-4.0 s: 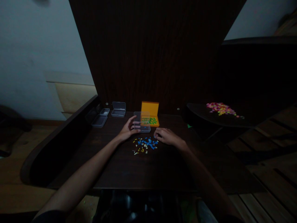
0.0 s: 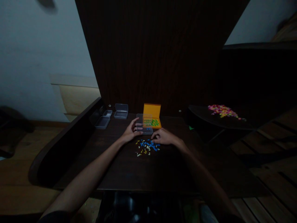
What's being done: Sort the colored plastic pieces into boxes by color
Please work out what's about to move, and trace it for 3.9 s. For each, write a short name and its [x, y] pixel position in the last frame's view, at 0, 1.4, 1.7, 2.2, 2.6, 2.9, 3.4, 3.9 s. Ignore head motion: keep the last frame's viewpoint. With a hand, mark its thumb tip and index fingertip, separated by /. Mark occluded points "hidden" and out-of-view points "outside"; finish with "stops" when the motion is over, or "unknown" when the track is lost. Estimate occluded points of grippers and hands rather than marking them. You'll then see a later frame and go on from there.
small blue plastic piece: [152, 141] [152, 140] [150, 135] [146, 129] hidden hidden hidden hidden
right hand: [153, 142]/[151, 140] [152, 142]/[152, 142] [150, 136]/[151, 136] [146, 128]/[145, 129] [149, 131]/[147, 132] [151, 140]/[148, 141] [150, 139]/[147, 140] [149, 138]/[148, 138]

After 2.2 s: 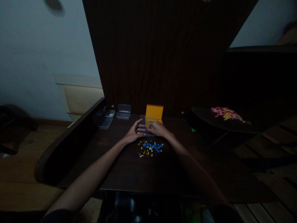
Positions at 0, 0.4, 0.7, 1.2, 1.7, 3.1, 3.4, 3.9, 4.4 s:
small blue plastic piece: hidden hidden hidden hidden hidden hidden [158, 145] [158, 144] [153, 132]
right hand: [148, 129]/[148, 130] [151, 132]/[150, 133] [153, 141]/[150, 142] [153, 141]/[150, 141] [152, 139]/[150, 139] [160, 140]/[158, 141] [159, 146]/[158, 146] [161, 145]/[158, 145] [154, 133]/[152, 134]

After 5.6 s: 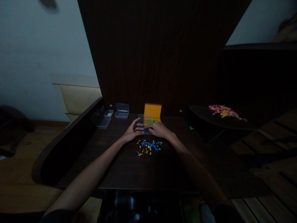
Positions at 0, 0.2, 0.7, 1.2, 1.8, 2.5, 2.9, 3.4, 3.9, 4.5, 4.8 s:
small blue plastic piece: hidden hidden [154, 142] [152, 140] [145, 128] [147, 128] hidden hidden hidden hidden hidden
small blue plastic piece: hidden hidden hidden hidden hidden hidden hidden [157, 138] [157, 133] [146, 128] hidden
right hand: [150, 129]/[144, 128] [154, 129]/[150, 129] [157, 144]/[154, 144] [153, 141]/[152, 141] [146, 128]/[143, 127] [149, 128]/[144, 126] [152, 128]/[147, 127] [158, 139]/[155, 139] [158, 133]/[157, 135] [146, 129]/[145, 129] [151, 127]/[149, 128]

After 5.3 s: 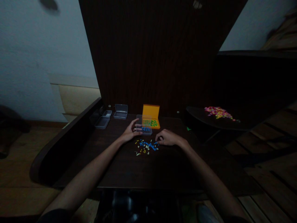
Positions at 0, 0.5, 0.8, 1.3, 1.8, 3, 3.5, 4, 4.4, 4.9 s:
small blue plastic piece: [156, 142] [155, 140] [147, 129] [143, 128] [142, 128] [142, 129] [143, 131] hidden hidden hidden
small blue plastic piece: hidden hidden hidden hidden hidden hidden hidden hidden [157, 141] [150, 129]
right hand: [158, 143]/[155, 142] [157, 141]/[155, 141] [148, 130]/[146, 130] [144, 128]/[142, 128] [143, 130]/[141, 130] [142, 129]/[141, 130] [146, 130]/[141, 130] [155, 130]/[152, 131] [158, 142]/[157, 143] [151, 131]/[149, 132]

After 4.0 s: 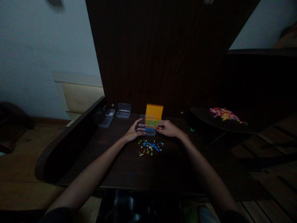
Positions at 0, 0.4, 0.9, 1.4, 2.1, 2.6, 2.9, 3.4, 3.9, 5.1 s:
small blue plastic piece: hidden [160, 142] [154, 130] [144, 128] [145, 129] hidden hidden hidden hidden hidden
small blue plastic piece: hidden hidden hidden hidden hidden hidden hidden [161, 145] [163, 145] [145, 128]
right hand: [158, 130]/[155, 131] [162, 143]/[160, 143] [154, 131]/[153, 132] [145, 128]/[144, 128] [146, 129]/[143, 128] [148, 128]/[143, 125] [159, 134]/[155, 134] [163, 146]/[159, 146] [165, 146]/[162, 147] [146, 128]/[143, 129]

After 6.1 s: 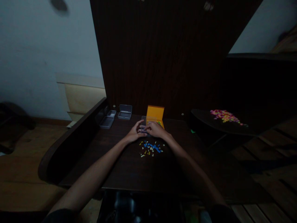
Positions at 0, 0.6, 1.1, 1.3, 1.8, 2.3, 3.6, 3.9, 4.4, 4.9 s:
small blue plastic piece: hidden hidden [159, 144] [157, 135] [145, 131] [145, 131] hidden hidden hidden hidden
right hand: [147, 130]/[143, 130] [160, 136]/[158, 137] [161, 144]/[159, 145] [158, 137]/[156, 138] [146, 131]/[145, 131] [148, 131]/[145, 131] [160, 152]/[155, 148] [161, 152]/[155, 149] stops

